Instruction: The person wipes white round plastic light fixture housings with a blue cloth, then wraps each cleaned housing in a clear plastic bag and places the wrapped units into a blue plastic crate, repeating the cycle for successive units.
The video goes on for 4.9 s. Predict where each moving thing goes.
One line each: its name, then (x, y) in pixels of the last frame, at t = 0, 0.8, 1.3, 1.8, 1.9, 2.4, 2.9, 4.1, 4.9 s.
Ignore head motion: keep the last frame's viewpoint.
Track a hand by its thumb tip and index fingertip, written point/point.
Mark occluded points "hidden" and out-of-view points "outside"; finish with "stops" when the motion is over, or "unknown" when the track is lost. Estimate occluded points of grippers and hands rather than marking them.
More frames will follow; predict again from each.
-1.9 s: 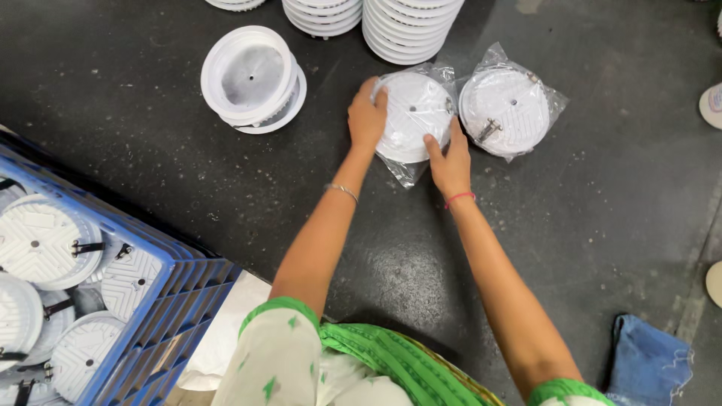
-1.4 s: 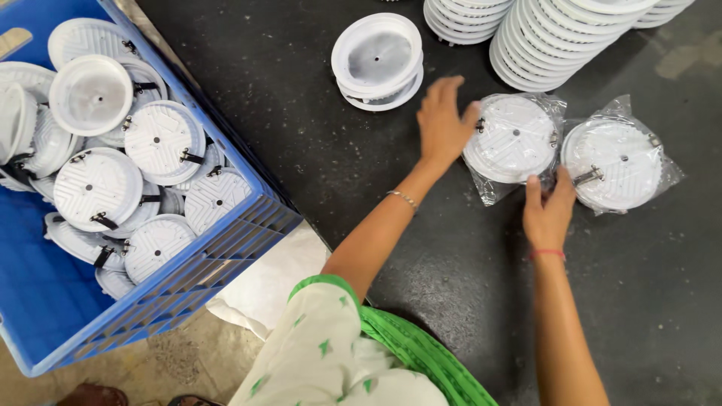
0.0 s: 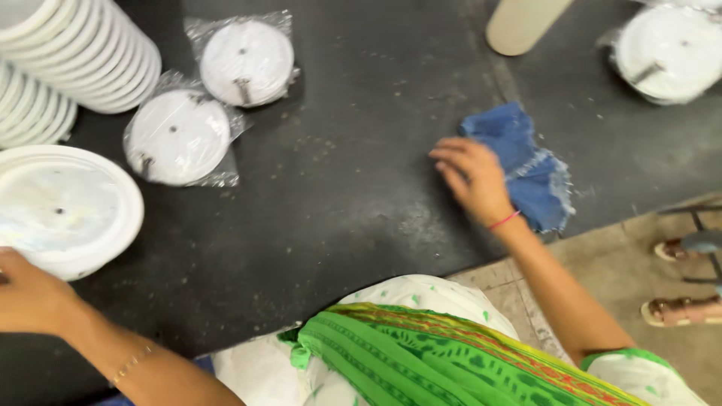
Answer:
blue denim cloth: (522, 167) (570, 78) (574, 20) outside (548, 19) hidden hidden (416, 188) (411, 208)
off-white plastic bottle: (525, 20) (525, 20) outside outside outside hidden hidden (494, 28) (494, 28)
right hand: (438, 171)/(434, 158) (587, 0)/outside outside outside outside unknown

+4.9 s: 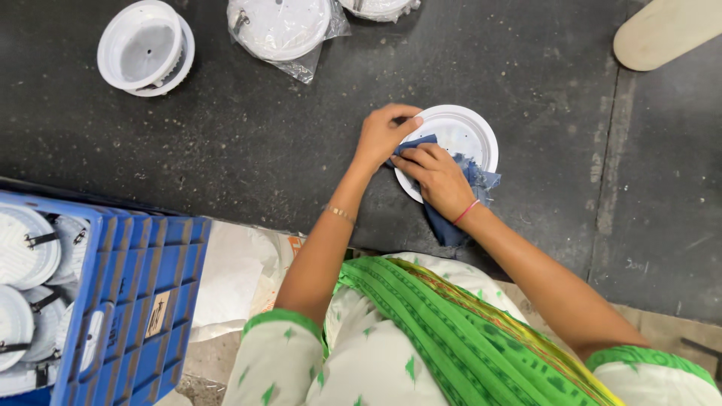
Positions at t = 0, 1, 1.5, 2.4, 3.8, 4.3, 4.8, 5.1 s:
blue denim cloth: (453, 189) (478, 227) (513, 178) (484, 177) (472, 237) (565, 229) (615, 183) (615, 183)
left hand: (418, 119)/(417, 115) (404, 124)/(406, 109) (408, 120)/(405, 110) (401, 132)/(401, 120) (401, 123)/(402, 113) (336, 141)/(333, 128) (314, 220)/(304, 213) (286, 264)/(247, 262)
right hand: (417, 175)/(394, 159) (462, 220)/(445, 193) (494, 151)/(481, 132) (469, 132)/(466, 108) (437, 230)/(418, 204) (556, 199)/(537, 181) (458, 185)/(449, 180) (363, 294)/(352, 293)

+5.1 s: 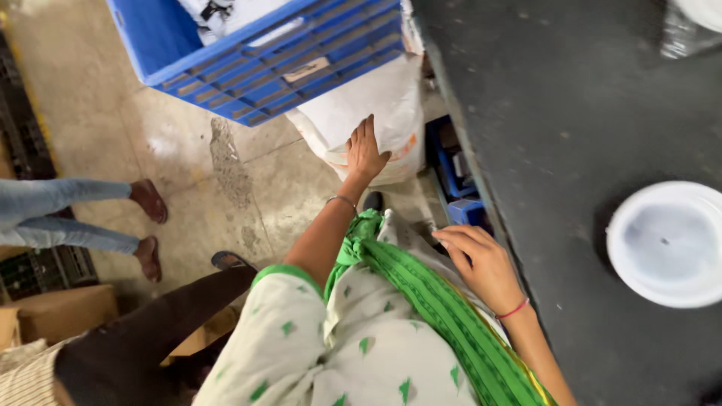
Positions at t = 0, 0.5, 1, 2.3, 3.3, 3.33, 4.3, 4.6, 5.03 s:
clear plastic bag: hidden hidden (375, 147) (576, 167) (576, 209) (569, 214) (545, 117) (531, 119) (540, 105)
left hand: (394, 149)/(376, 113) (383, 157)/(379, 155) (361, 154)/(356, 138) (516, 90)/(554, 52) (529, 141)/(538, 144) (527, 142)/(535, 143) (489, 50)/(507, 30) (560, 118)/(589, 76) (528, 198)/(575, 153)
right hand: (444, 243)/(438, 233) (408, 184)/(419, 168) (415, 165)/(429, 143) (618, 260)/(622, 248) (549, 182)/(588, 154) (546, 176)/(596, 144) (518, 177)/(561, 151) (510, 188)/(546, 165) (511, 199)/(547, 175)

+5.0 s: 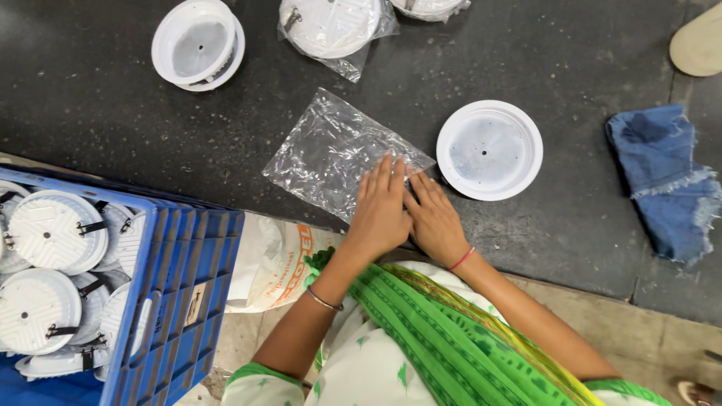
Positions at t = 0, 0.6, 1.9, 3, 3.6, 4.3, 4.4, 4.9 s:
white round light housing: (489, 151) (489, 148) (499, 187) (493, 169) (476, 129) (484, 132) (482, 133) (499, 139)
clear plastic bag: (343, 156) (352, 153) (425, 125) (467, 132) (474, 132) (483, 144) (483, 142) (501, 137)
left hand: (406, 204)/(392, 155) (412, 169)/(408, 164) (499, 163)/(501, 152) (535, 179)/(545, 164) (503, 222)/(520, 158) (473, 204)/(500, 166) (477, 197)/(489, 180) (481, 146)/(498, 124)
right hand: (401, 213)/(398, 180) (469, 197)/(466, 182) (498, 229)/(502, 200) (502, 213)/(497, 191) (477, 171)/(472, 169) (520, 217)/(521, 228) (528, 227)/(528, 236) (555, 199)/(586, 165)

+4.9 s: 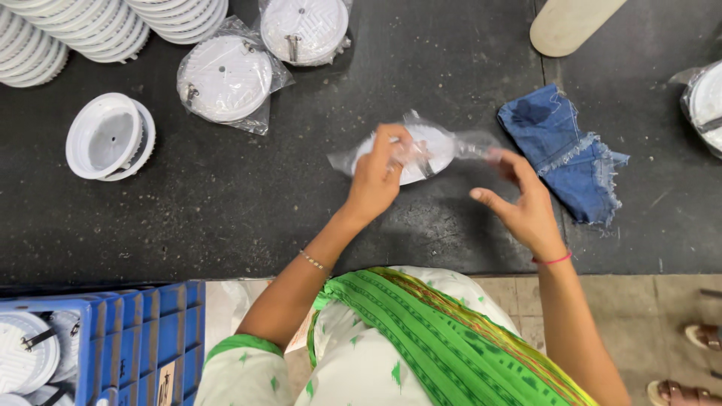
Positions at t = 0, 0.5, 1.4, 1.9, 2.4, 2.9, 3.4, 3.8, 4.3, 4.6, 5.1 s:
white round light housing: (406, 153) (426, 230) (426, 238) (427, 240) (430, 243) stops
clear plastic bag: (412, 150) (429, 196) (431, 216) (426, 218) (428, 222) (438, 235) (446, 228) (441, 233) (439, 239) (440, 236) (436, 240)
left hand: (398, 162)/(405, 140) (374, 142)/(372, 130) (413, 177)/(426, 169) (420, 178)/(432, 173) (414, 185)/(423, 178) (428, 202)/(437, 189) (481, 272)/(453, 207) (441, 211)/(429, 201) (425, 212)/(434, 207) (419, 230)/(427, 219) (434, 212)/(425, 209)
right hand: (476, 193)/(492, 156) (444, 212)/(443, 204) (464, 196)/(444, 183) (456, 207)/(442, 193) (445, 207)/(428, 192) (443, 210)/(432, 200) (443, 211)/(429, 202) (443, 208)/(429, 203) (442, 205)/(433, 203) (440, 205)/(434, 205) (440, 219)/(433, 208)

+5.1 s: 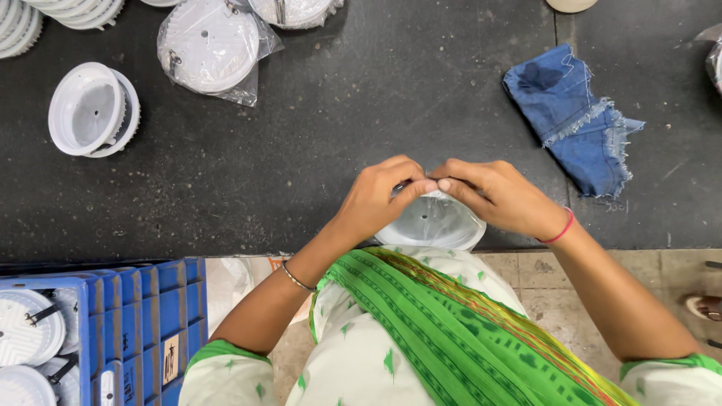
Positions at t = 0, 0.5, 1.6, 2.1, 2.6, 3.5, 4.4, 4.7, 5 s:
white round light housing: (430, 219) (426, 213) (347, 130) (286, 139) (196, 143) stops
white round light housing: (87, 108) (87, 108) (87, 108) (87, 108) (106, 117) (344, 118) (389, 119) stops
blue denim cloth: (572, 118) (572, 118) (572, 118) (572, 118) (572, 118) (562, 104) (518, 162) (489, 144) (498, 145)
clear plastic bag: (430, 217) (426, 213) (340, 134) (280, 142) (194, 147) stops
left hand: (432, 186)/(423, 184) (427, 153)/(421, 153) (311, 196)/(296, 166) (120, 139)/(113, 155) (113, 140)/(115, 151) (303, 121)/(293, 123) (507, 105)/(500, 107) (487, 97)/(470, 103) (467, 93)/(466, 86)
right hand: (438, 194)/(432, 182) (437, 172)/(437, 159) (400, 98)/(406, 95) (352, 111)/(360, 104) (293, 127)/(298, 123) (522, 118)/(527, 88) (521, 98)/(512, 95) (501, 116)/(502, 98) (507, 111)/(506, 93)

